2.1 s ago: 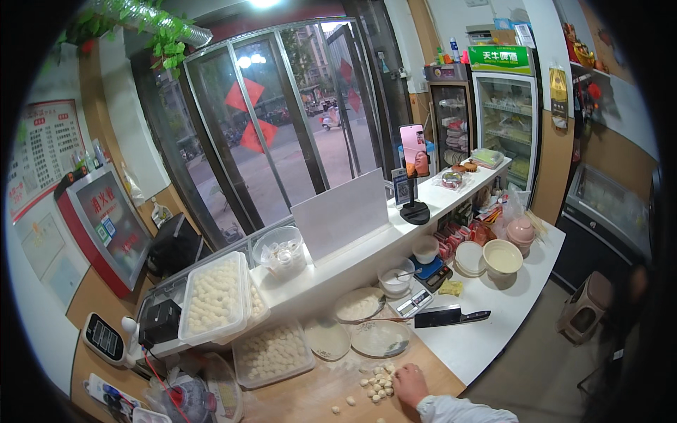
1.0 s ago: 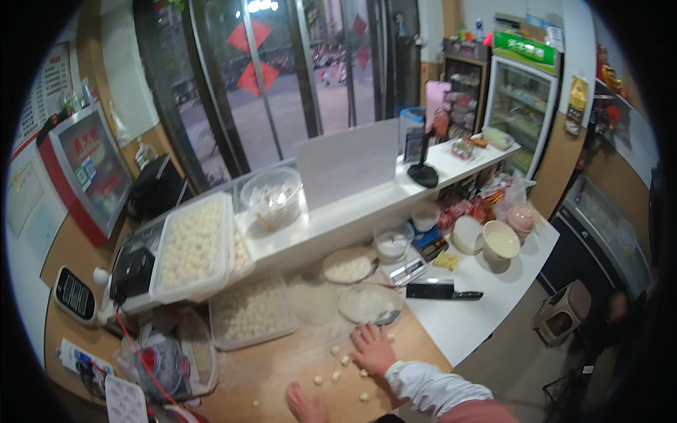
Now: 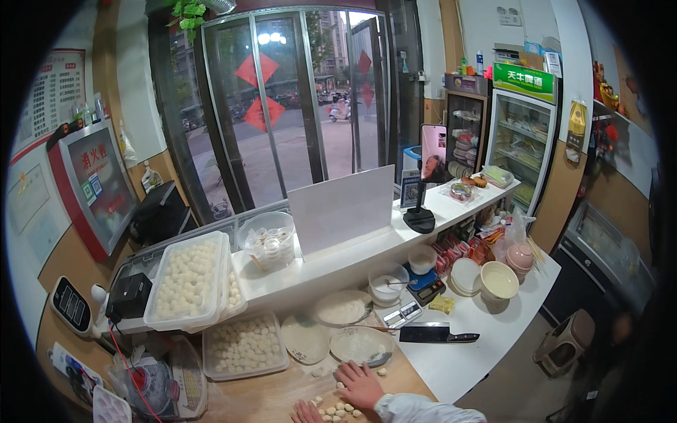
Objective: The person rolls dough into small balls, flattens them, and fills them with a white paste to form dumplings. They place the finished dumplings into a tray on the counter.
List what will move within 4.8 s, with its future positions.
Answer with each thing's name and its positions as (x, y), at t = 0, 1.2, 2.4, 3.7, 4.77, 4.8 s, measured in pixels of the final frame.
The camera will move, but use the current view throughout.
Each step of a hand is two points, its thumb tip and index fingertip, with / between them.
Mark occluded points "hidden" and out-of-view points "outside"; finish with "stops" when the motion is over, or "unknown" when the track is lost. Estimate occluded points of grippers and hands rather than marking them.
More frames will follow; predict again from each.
batch of small dough balls: (341, 406) (330, 411) (331, 410) (332, 418) (323, 416) (324, 418)
left hand: (338, 421)/(314, 405) outside/(303, 413) outside/(317, 408) (308, 422)/(280, 405) outside/(289, 421) outside/(288, 420)
right hand: (339, 390)/(339, 371) outside/(325, 413) (341, 417)/(339, 398) (324, 374)/(323, 365) (307, 422)/(300, 400) outside/(296, 409)

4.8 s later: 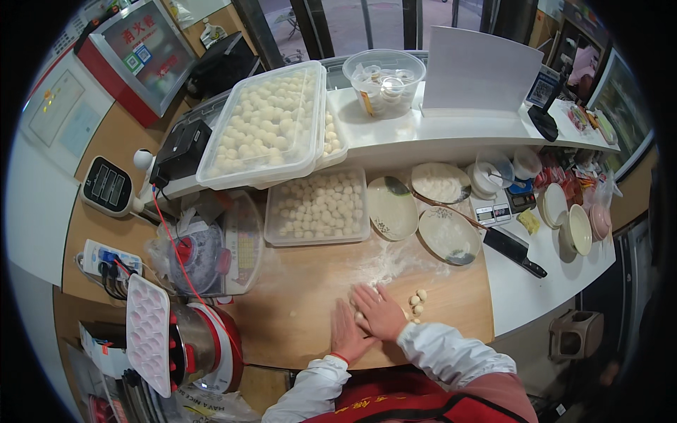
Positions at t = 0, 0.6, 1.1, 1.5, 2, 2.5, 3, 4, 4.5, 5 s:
batch of small dough balls: (383, 307) (405, 312) (400, 305) (405, 313) (403, 310) (416, 314) (402, 314) (385, 313) (379, 315) (374, 313)
left hand: (380, 337)/(344, 302) (388, 347)/(357, 308) (412, 329)/(392, 291) (402, 334)/(382, 301) (391, 296)/(411, 286) (372, 297)/(389, 281) (375, 302)/(371, 293) (390, 342)/(356, 305) (386, 340)/(353, 301) (384, 339)/(350, 302)
right hand: (361, 319)/(359, 292) (391, 347)/(387, 324) (401, 306)/(405, 284) (418, 283)/(409, 275) (391, 303)/(388, 275) (384, 328)/(377, 300) (449, 323)/(459, 302) (389, 308)/(390, 283) (374, 305)/(375, 280) (365, 312)/(366, 287)

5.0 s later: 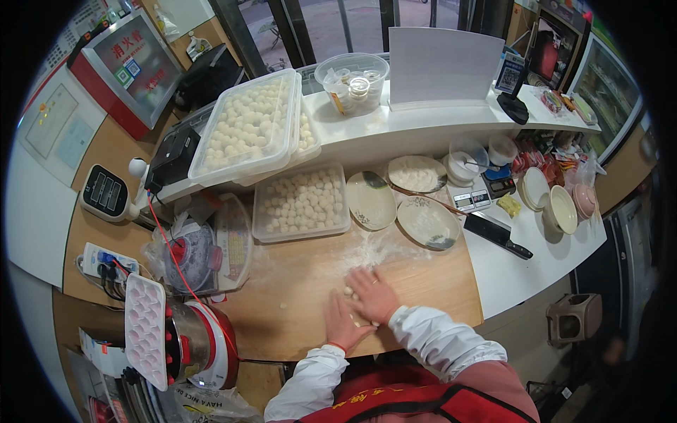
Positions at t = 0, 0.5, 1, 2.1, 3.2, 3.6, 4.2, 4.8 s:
batch of small dough balls: (361, 302) (375, 297) (370, 294) (376, 297) (364, 290) (368, 289) (360, 300) (360, 299)
left hand: (374, 328)/(337, 294) (377, 329)/(347, 294) (376, 325)/(346, 294) (373, 333)/(347, 302) (369, 322)/(354, 288) (368, 319)/(348, 286) (363, 329)/(339, 289) (365, 322)/(336, 284)
right hand: (352, 302)/(351, 277) (357, 320)/(348, 299) (361, 327)/(354, 307) (372, 339)/(361, 323) (369, 309)/(366, 289) (354, 310)/(352, 289) (368, 304)/(369, 283) (357, 292)/(358, 268)

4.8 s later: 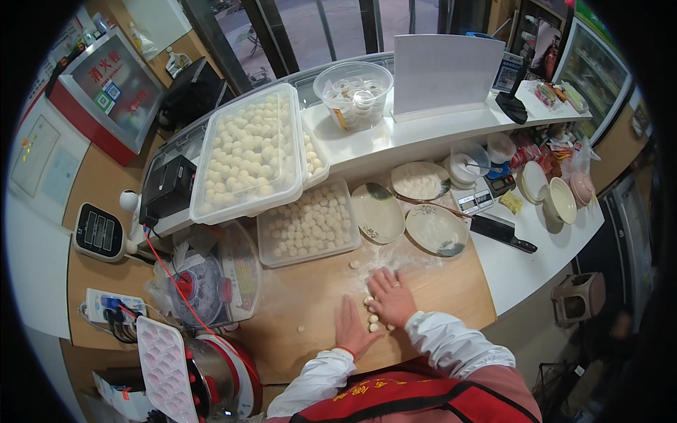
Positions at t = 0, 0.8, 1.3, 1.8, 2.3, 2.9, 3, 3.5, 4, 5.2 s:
left hand: (382, 332)/(349, 299) (375, 324)/(356, 298) (384, 339)/(356, 304) (387, 334)/(359, 298) (385, 343)/(355, 305) (379, 340)/(351, 305) (383, 330)/(356, 296) (389, 330)/(366, 296) (323, 276)/(321, 272) (332, 266)/(325, 253)
right hand: (372, 305)/(371, 282) (376, 301)/(379, 278) (364, 314)/(360, 292) (373, 321)/(368, 301) (367, 325)/(366, 300) (382, 323)/(376, 301) (379, 305)/(378, 282) (381, 321)/(377, 300) (361, 247)/(359, 240) (355, 213)/(355, 209)

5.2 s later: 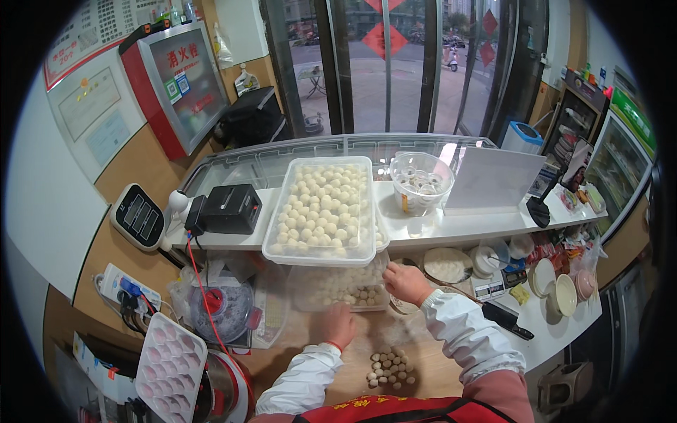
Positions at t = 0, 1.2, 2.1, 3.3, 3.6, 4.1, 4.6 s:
batch of small dough balls: (390, 368) (390, 368) (383, 373) (388, 376) (386, 366) (382, 350) hidden
left hand: (353, 322)/(349, 309) (341, 337)/(339, 329) (390, 339)/(389, 338) (368, 377)/(367, 356) (375, 371)/(380, 356) (380, 348)/(381, 338) (349, 334)/(344, 324)
right hand: (390, 282)/(391, 278) (409, 297)/(411, 288) (391, 343)/(391, 337) (399, 387)/(410, 365) (381, 379)/(387, 358) (364, 349)/(368, 335) (364, 351)/(361, 349)

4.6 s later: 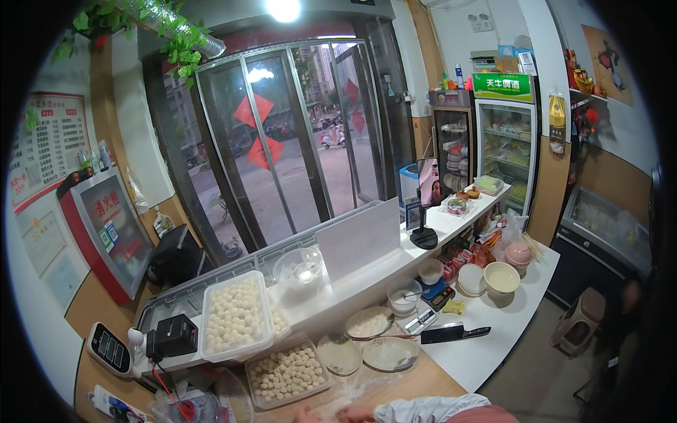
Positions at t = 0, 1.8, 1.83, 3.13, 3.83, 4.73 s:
clear plastic tray of dough balls: (287, 373) (287, 373) (287, 373) (291, 381) (287, 387) (284, 387)
left hand: (316, 410)/(309, 404) outside outside (265, 409)/(266, 411) (257, 410)/(258, 412) (280, 382)/(277, 375)
right hand: (334, 417)/(333, 418) (437, 372)/(436, 370) (433, 375)/(432, 373) (337, 371)/(338, 370) (312, 339)/(316, 333) (319, 350)/(317, 346)

